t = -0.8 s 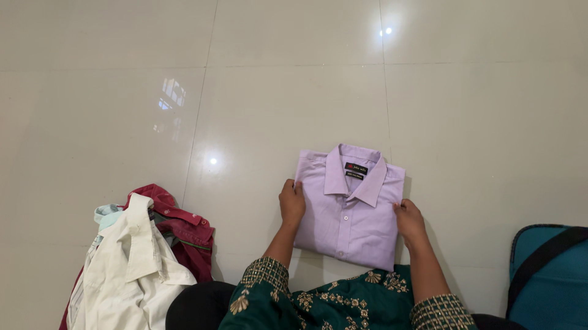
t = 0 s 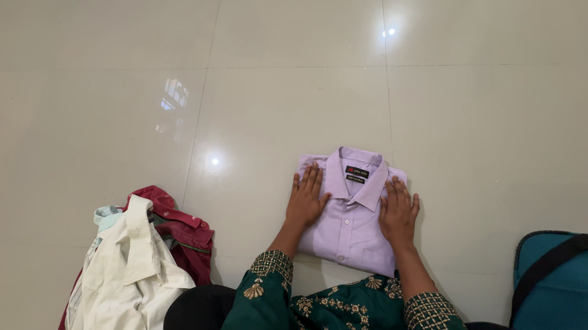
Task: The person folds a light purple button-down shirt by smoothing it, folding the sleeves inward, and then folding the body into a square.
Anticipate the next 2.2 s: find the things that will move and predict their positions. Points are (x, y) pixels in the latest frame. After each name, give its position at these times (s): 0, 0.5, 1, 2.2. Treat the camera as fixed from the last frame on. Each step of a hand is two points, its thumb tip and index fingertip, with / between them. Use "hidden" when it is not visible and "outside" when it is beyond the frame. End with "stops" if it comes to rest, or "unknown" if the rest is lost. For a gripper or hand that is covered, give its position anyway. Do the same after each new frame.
light purple button-down shirt: (350, 213) (348, 215) (339, 219) (342, 218)
left hand: (330, 194)/(319, 169) (331, 196)/(319, 171) (351, 290)/(360, 259) (343, 291)/(362, 274)
right hand: (384, 199)/(389, 183) (381, 200)/(389, 182) (387, 205)/(383, 198) (399, 184)/(375, 200)

